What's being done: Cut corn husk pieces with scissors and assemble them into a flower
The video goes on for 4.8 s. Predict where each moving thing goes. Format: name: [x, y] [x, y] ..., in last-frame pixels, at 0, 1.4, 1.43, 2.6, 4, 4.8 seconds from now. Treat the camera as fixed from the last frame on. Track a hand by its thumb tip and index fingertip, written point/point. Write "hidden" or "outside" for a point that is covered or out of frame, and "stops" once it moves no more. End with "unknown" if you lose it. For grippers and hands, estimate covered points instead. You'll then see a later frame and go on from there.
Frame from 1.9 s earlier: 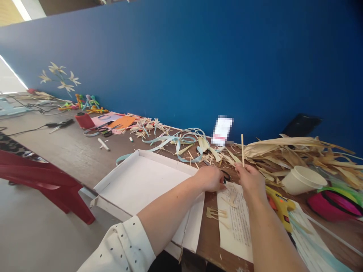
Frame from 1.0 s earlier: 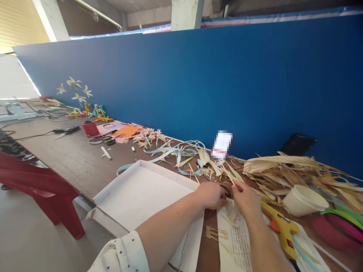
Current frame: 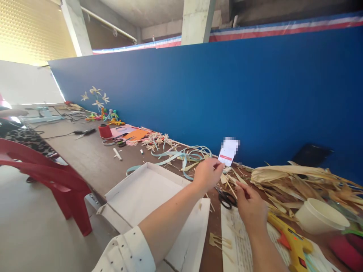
thin straw-colored stick: [237, 177] [230, 183] [230, 182] [229, 182] [218, 176] [217, 180]
long light blue ribbon: [168, 156] [168, 156] [168, 156] [168, 156] [168, 156] [177, 158]
left hand: [223, 165]/[222, 169] [192, 178]/[193, 175] [192, 178]/[193, 175] [198, 164]/[196, 165] [206, 176]/[206, 174] [182, 164]/[186, 160]
right hand: [240, 187]/[237, 183] [235, 187]/[232, 183] [235, 187]/[232, 183] [233, 187]/[230, 183] [217, 189]/[218, 176] [220, 189]/[219, 181]

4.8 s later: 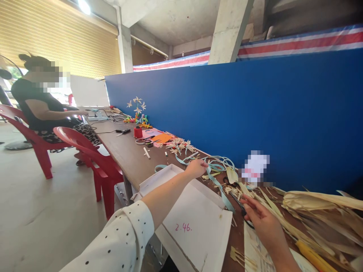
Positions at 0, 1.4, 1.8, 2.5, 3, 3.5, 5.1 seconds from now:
thin straw-colored stick: [241, 193] [241, 197] [241, 197] [238, 198] [239, 199] [240, 199] [264, 216]
long light blue ribbon: [201, 164] [215, 129] [206, 112] [243, 114] [281, 106] [239, 147] [221, 166]
broad pale corn husk piece: [232, 175] [232, 175] [232, 175] [232, 175] [232, 175] [232, 175] [243, 185]
left hand: [204, 171]/[208, 168] [211, 124]/[211, 127] [202, 105]/[201, 108] [246, 99]/[244, 104] [272, 74]/[271, 79] [221, 124]/[222, 126] [236, 185]/[239, 181]
right hand: [245, 204]/[243, 195] [247, 203]/[245, 198] [247, 204]/[243, 198] [245, 205]/[241, 198] [247, 204]/[242, 198] [246, 204]/[243, 199] [273, 207]/[274, 204]

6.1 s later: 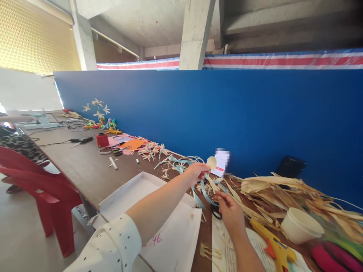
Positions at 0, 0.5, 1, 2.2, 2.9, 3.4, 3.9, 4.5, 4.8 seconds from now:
thin straw-colored stick: [216, 193] [227, 196] hidden hidden hidden hidden [223, 204] stops
broad pale corn husk piece: [211, 164] [225, 185] [210, 189] [213, 196] [210, 192] [212, 190] [209, 189] [201, 171] [204, 166]
left hand: [212, 167]/[210, 168] [221, 199]/[216, 198] [214, 193]/[210, 197] [212, 192]/[207, 190] [213, 196]/[209, 197] [212, 198]/[206, 199] [213, 191]/[211, 192] [206, 171]/[206, 172] [205, 166]/[203, 164]
right hand: [218, 195]/[216, 192] [226, 192]/[226, 190] [215, 195]/[215, 197] [219, 194]/[222, 197] [214, 198]/[214, 198] [214, 198]/[214, 202] [224, 195]/[225, 197] [230, 194]/[233, 196] [231, 193]/[234, 195]

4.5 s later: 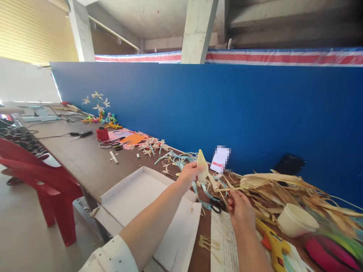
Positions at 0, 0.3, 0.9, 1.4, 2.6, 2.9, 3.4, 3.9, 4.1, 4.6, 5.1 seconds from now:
broad pale corn husk piece: [202, 166] [205, 162] [207, 173] stops
narrow corn husk strip: [227, 190] [227, 190] [232, 187] [225, 183] [221, 187] [221, 186] [223, 186] [220, 188] [221, 193] [223, 200] [219, 193]
left hand: [207, 167]/[206, 168] [205, 162]/[203, 160] [224, 184]/[224, 187] [220, 190]/[221, 192] [220, 192]/[220, 194] [217, 194]/[217, 195] [218, 193]/[219, 195] [220, 192]/[218, 193] [220, 196]/[219, 196] [223, 198]/[223, 198] [220, 192]/[219, 194]
right hand: [229, 189]/[232, 191] [230, 189]/[233, 191] [229, 189]/[227, 189] [222, 189]/[223, 188] [220, 191]/[220, 192] [220, 192]/[220, 193] [221, 191]/[221, 193] [222, 190]/[220, 190] [221, 188]/[222, 189] [228, 188]/[232, 189] [220, 190]/[220, 190]

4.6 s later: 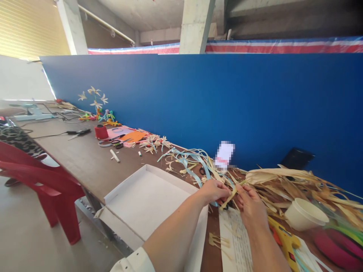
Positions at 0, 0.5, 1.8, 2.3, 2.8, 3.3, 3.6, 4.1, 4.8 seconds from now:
narrow corn husk strip: [230, 196] [226, 190] [236, 188] [239, 186] [236, 184] [236, 184] [236, 184] [235, 183] [232, 184]
left hand: [230, 195]/[230, 195] [227, 189]/[226, 191] [231, 191]/[232, 191] [209, 163]/[208, 165] [212, 172]/[211, 173] [219, 173]/[218, 175] [214, 173]/[213, 174] [207, 174]/[208, 176] [229, 188]/[226, 189]
right hand: [236, 184]/[239, 185] [228, 187]/[226, 187] [235, 188]/[235, 189] [246, 187]/[248, 191] [239, 186]/[241, 186] [243, 186]/[244, 185] [244, 185]/[246, 186] [241, 185]/[243, 185] [230, 185]/[230, 186]

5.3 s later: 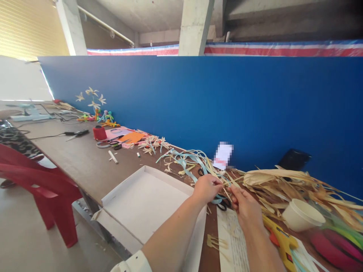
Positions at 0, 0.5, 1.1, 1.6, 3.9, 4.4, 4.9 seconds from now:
left hand: [223, 186]/[223, 186] [222, 185]/[224, 185] [227, 186]/[226, 190] [228, 189]/[224, 192] [223, 188]/[224, 191] [226, 190]/[225, 194] [227, 189]/[225, 194]

